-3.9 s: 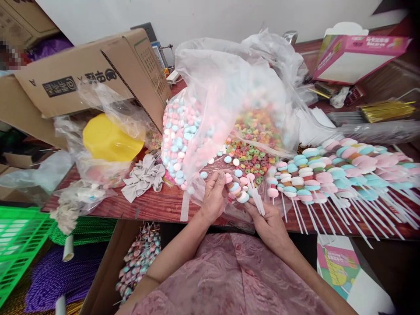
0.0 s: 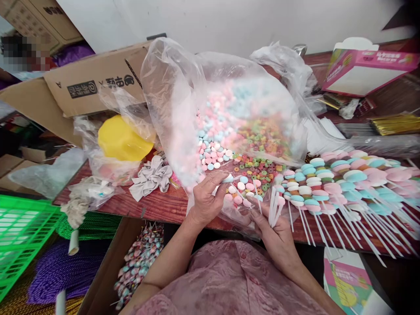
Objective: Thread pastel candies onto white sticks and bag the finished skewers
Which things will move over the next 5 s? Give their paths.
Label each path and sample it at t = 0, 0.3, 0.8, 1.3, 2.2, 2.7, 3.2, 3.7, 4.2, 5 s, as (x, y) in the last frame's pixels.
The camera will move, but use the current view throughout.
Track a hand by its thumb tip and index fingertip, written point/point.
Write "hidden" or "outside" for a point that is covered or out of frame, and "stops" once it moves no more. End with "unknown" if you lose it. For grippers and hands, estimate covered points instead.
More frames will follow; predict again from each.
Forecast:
bunch of white sticks: (274, 208) (261, 211) (269, 210) (281, 207) (287, 202) (284, 204) (277, 203) (263, 213) (276, 206) (304, 205)
pastel candy skewer: (249, 202) (249, 200) (259, 199) (259, 201) (262, 197) (261, 198) (257, 198) (251, 203) (257, 203) (277, 196)
blue macaron candy: (228, 179) (233, 182) (242, 183) (259, 199) (262, 194) (261, 196) (256, 196) (250, 201) hidden hidden
left hand: (228, 184)/(231, 175) (230, 191)/(241, 185) (235, 193)/(246, 189) (257, 212)/(270, 208) (238, 166)/(241, 167) (240, 173)/(241, 174) (245, 173)/(243, 171) (240, 183)/(237, 178) (258, 201)/(255, 195) (239, 188)/(241, 192)
right hand: (250, 211)/(241, 214) (251, 213)/(250, 226) (249, 213)/(244, 222) (256, 210)/(257, 221) (262, 204)/(263, 220) (261, 206)/(263, 224) (258, 207)/(261, 224) (253, 212)/(253, 223) (256, 211)/(260, 226) (273, 206)/(275, 222)

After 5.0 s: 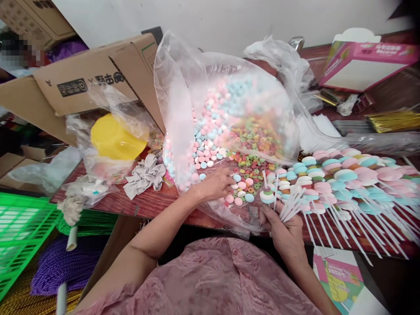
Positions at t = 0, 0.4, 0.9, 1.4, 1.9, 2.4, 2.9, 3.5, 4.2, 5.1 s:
bunch of white sticks: (292, 206) (302, 204) (261, 205) (262, 206) (260, 204) (254, 209) (254, 211) (253, 214) (252, 218) (262, 214)
pastel candy skewer: (267, 196) (275, 193) (246, 200) (246, 201) (245, 200) (241, 203) (240, 205) (239, 206) (239, 208) (244, 202)
white macaron candy: hidden (214, 175) (198, 179) (201, 177) (205, 174) (208, 172) (222, 182) (216, 180) (222, 190) (236, 192)
left hand: (231, 188)/(233, 191) (216, 174)/(214, 173) (196, 180)/(200, 183) (206, 164)/(208, 166) (205, 168)/(206, 170) (210, 174)/(215, 169) (224, 186)/(222, 174) (218, 184)/(215, 173) (218, 195)/(227, 189) (230, 196)/(236, 187)
right hand: (262, 206)/(264, 222) (268, 204)/(269, 215) (243, 211)/(250, 227) (245, 212)/(250, 229) (244, 212)/(249, 227) (241, 213)/(245, 227) (241, 214)/(236, 219) (242, 217)/(244, 231) (243, 221)/(235, 224) (251, 220)/(250, 230)

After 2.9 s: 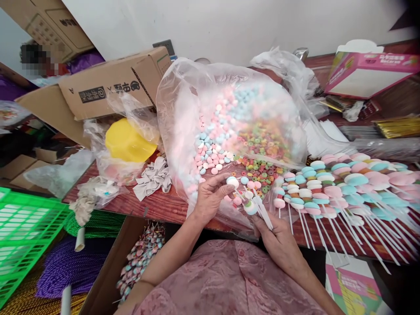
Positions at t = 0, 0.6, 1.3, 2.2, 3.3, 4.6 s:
bunch of white sticks: (264, 213) (263, 216) (262, 220) (272, 217) (310, 210) (286, 217)
pastel candy skewer: (250, 207) (249, 208) (249, 210) (254, 204) (277, 193) (260, 202)
white macaron candy: (232, 183) (226, 181) (232, 191) (246, 194) hidden hidden
left hand: (234, 187)/(232, 176) (229, 185)/(225, 175) (229, 196)/(237, 190) (240, 197)/(246, 188) (236, 166)/(246, 159) (229, 173)/(229, 176)
right hand: (252, 216)/(246, 221) (252, 219)/(254, 233) (253, 223)/(245, 225) (261, 222)/(260, 233) (279, 209)/(272, 216) (267, 219)/(269, 234)

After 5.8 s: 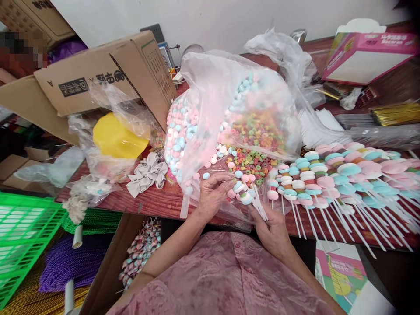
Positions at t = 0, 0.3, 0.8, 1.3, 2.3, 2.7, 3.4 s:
bunch of white sticks: (259, 206) (266, 210) (281, 201) (269, 206) (263, 207) (262, 208) (260, 211)
pastel candy skewer: (243, 193) (246, 197) (258, 188) (249, 196) (245, 196) stops
left hand: (234, 182)/(232, 180) (240, 190)/(239, 189) (214, 165)/(215, 163) (209, 169)/(210, 171) (210, 166)/(210, 159) (213, 167)/(210, 158) (215, 170)/(216, 168)
right hand: (252, 210)/(244, 212) (251, 212)/(244, 210) (260, 202)/(261, 213) (254, 209)/(259, 225) (251, 211)/(253, 222) (251, 212)/(254, 224) (250, 212)/(249, 221)

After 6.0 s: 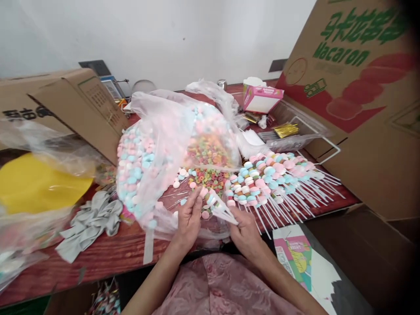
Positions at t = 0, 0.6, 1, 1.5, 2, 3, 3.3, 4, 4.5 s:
bunch of white sticks: (225, 214) (276, 188) (254, 201) (224, 219) (220, 222) (218, 224) (219, 224) (215, 226) (215, 226)
pastel candy skewer: (210, 199) (262, 176) hidden hidden hidden hidden hidden hidden hidden
large clear bag of candies: (178, 160) (178, 160) (179, 165) (188, 161) stops
left hand: (200, 199)/(197, 183) (192, 209)/(194, 201) (157, 192)/(153, 179) (164, 185)/(167, 181) (165, 194)/(170, 193) (170, 198)/(175, 198) (176, 192)/(179, 193) (178, 199)/(182, 198) (181, 198)/(185, 191)
right hand: (235, 217)/(227, 221) (280, 196)/(276, 194) unknown

